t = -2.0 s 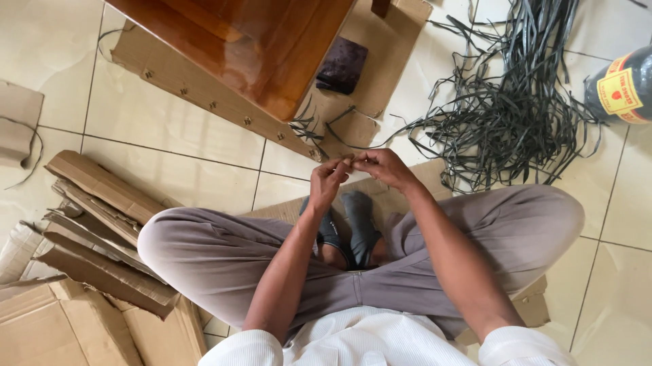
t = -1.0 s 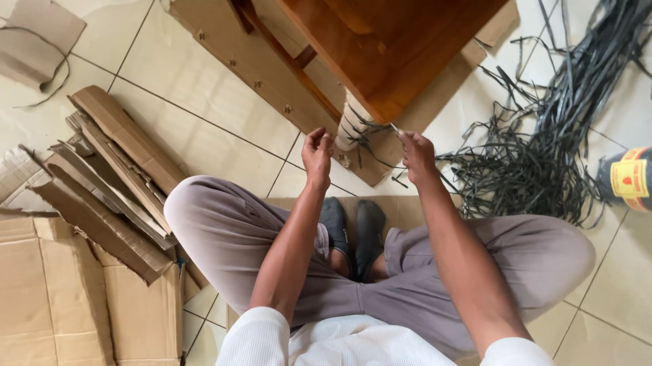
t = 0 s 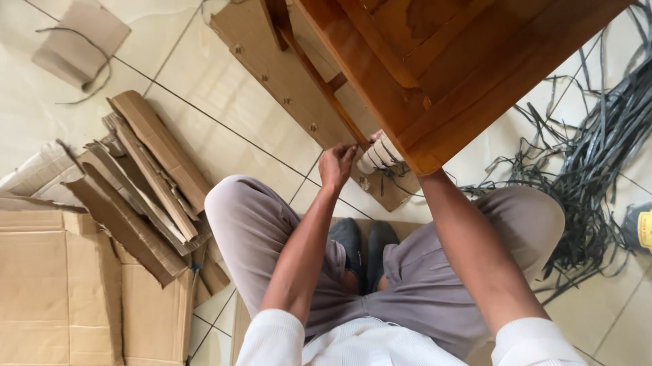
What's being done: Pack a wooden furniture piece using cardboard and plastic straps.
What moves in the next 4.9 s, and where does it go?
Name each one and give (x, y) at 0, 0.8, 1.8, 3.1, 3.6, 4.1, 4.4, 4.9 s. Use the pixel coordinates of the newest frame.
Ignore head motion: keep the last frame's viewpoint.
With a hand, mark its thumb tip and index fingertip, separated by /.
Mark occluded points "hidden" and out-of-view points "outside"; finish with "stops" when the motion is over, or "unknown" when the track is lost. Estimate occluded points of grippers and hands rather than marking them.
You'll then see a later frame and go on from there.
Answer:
short black plastic strap: (365, 145) (380, 146) (380, 168) (370, 173) (367, 173) stops
left hand: (354, 147)/(352, 146) (352, 158)/(353, 160) (367, 176)/(369, 177) (367, 181)/(368, 181) (366, 187)/(366, 181) (365, 180)/(360, 180) (359, 172)/(355, 174) (357, 169)/(362, 167)
right hand: (394, 134)/(399, 125) (393, 150)/(394, 156) (396, 168)/(395, 174) (373, 179)/(372, 176) (368, 173)/(371, 172) stops

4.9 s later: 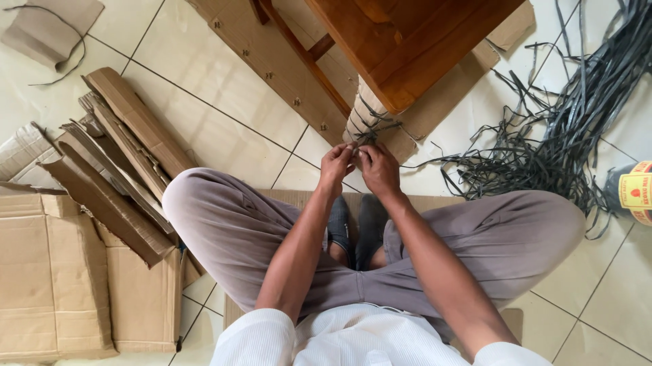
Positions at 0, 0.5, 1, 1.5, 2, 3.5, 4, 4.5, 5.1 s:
left hand: (350, 146)/(355, 144) (354, 149)/(355, 150) (355, 153)/(353, 147) (346, 149)/(343, 147) (341, 145)/(336, 146) (352, 159)/(353, 153) (343, 138)/(346, 141) stops
right hand: (362, 152)/(362, 148) (362, 150)/(365, 148) (363, 154)/(362, 149) (370, 148)/(374, 146) (375, 142)/(379, 142) (362, 150)/(358, 143) (360, 150)/(362, 144) stops

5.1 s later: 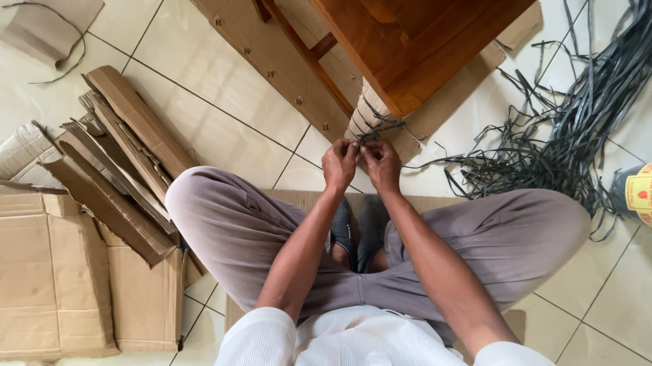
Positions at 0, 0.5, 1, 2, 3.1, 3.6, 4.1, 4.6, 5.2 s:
left hand: (354, 142)/(352, 142) (354, 143)/(352, 144) (352, 144)/(350, 144) (353, 149)/(353, 147) (361, 148)/(357, 146) (359, 145)/(357, 146) (363, 146)/(357, 150) (366, 162)/(361, 160) (372, 174)/(368, 171)
right hand: (363, 147)/(365, 145) (362, 148)/(363, 145) (361, 151)/(361, 145) (361, 151)/(362, 148) (367, 158)/(372, 159) (363, 162)/(367, 161) (374, 174)/(375, 175) (401, 181)/(401, 173) (389, 174)/(389, 168)

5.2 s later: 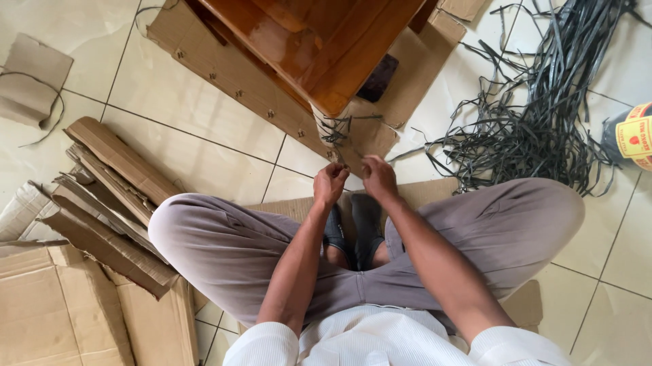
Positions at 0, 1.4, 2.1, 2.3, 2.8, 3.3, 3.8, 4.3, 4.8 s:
short black plastic strap: (365, 158) (328, 162) (360, 152) (356, 146) (347, 145) (335, 135) (330, 138) (327, 152) (328, 160)
left hand: (347, 169)/(344, 167) (301, 151)/(306, 158) (300, 137)/(297, 129) (304, 136)/(296, 119) (310, 129)/(310, 126) (308, 148)/(306, 148) (309, 153)/(307, 154) (321, 145)/(326, 146) (325, 146)/(327, 152)
right hand: (365, 166)/(364, 159) (362, 171)/(364, 175) (361, 119)/(362, 118) (355, 126)/(358, 108) (350, 122)/(354, 111) (357, 132)/(359, 131) (351, 143)/(351, 147) (348, 147)/(348, 150) (343, 165)/(340, 167)

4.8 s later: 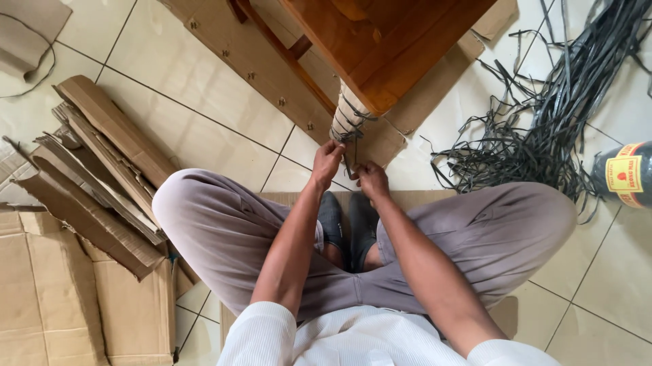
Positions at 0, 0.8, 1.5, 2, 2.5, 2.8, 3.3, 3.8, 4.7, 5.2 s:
left hand: (344, 145)/(345, 151) (344, 156)/(346, 164) (340, 157)/(347, 161) (345, 162)/(348, 163) (344, 160)/(347, 160) (347, 165)/(348, 162) (346, 167)/(347, 167) (350, 157)/(344, 159) (338, 149)/(346, 143) (334, 148)/(341, 144)
right hand: (358, 167)/(354, 168) (344, 175)/(346, 175) (353, 154)/(353, 144) (352, 160)/(354, 156) (350, 166)/(351, 164) (352, 164)/(351, 157) (353, 163)/(350, 155) (352, 161)/(353, 156) (352, 155)/(353, 154) (347, 154)/(350, 155)

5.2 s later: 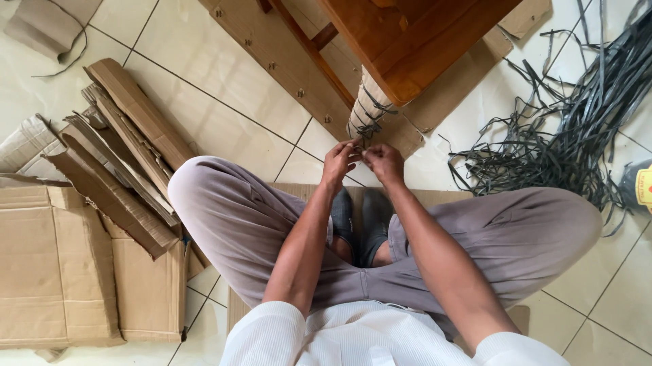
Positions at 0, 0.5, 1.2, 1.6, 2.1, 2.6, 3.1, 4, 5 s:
left hand: (351, 144)/(357, 142) (350, 157)/(356, 138) (348, 154)/(346, 150) (341, 150)/(337, 149) (333, 146)/(329, 146) (333, 149)/(334, 141) (340, 162)/(355, 145) (351, 142)/(349, 145) (353, 144)/(351, 150)
right hand: (364, 151)/(367, 153) (362, 155)/(363, 153) (371, 152)/(373, 149) (377, 145)/(379, 144) (383, 143)/(384, 139) (377, 154)/(370, 148) (368, 159)/(363, 152) (360, 152)/(360, 146) (359, 149)/(360, 147)

